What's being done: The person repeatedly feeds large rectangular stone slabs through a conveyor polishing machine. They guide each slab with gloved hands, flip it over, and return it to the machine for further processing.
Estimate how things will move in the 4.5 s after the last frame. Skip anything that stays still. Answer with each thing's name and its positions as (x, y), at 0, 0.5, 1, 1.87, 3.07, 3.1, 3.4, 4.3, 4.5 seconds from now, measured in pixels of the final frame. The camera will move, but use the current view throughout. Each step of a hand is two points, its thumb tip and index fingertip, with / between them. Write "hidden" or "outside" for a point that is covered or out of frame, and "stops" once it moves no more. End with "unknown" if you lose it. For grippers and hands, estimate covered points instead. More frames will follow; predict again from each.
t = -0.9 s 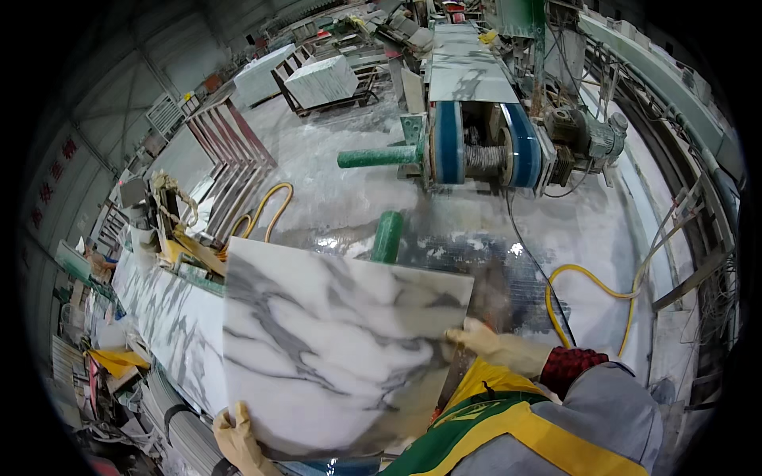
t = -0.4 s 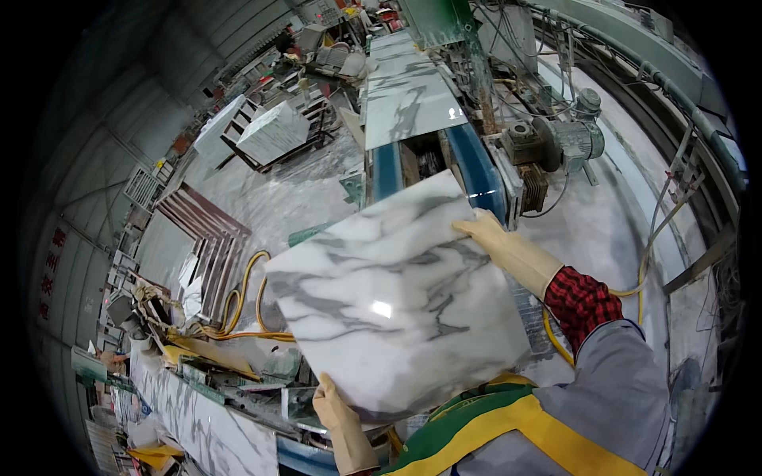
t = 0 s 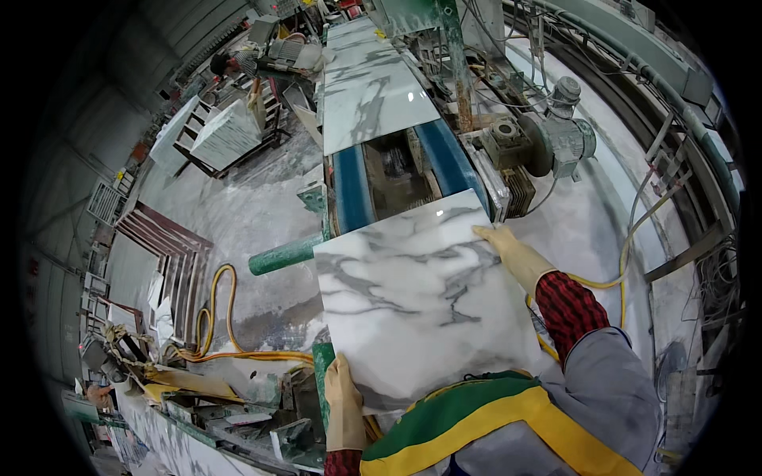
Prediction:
white marble slab with grey veins: (417, 294) (420, 248) (404, 209) (404, 190) (401, 184) (398, 182) (390, 175) (393, 179) (390, 174)
left hand: (339, 353)/(349, 360) (338, 289)/(343, 297) (335, 265)/(345, 274) (336, 256)/(345, 265) (328, 262)/(333, 266) (324, 268)/(330, 271) (318, 303)/(325, 307) (332, 286)/(337, 289) (335, 284)/(342, 287)
right hand: (470, 228)/(480, 227) (502, 223)/(498, 228) (501, 252)/(496, 265) (492, 221)/(495, 231) (504, 222)/(508, 236) (501, 219)/(507, 232) (389, 229)/(382, 222) (429, 216)/(420, 207) (468, 203)/(458, 194)

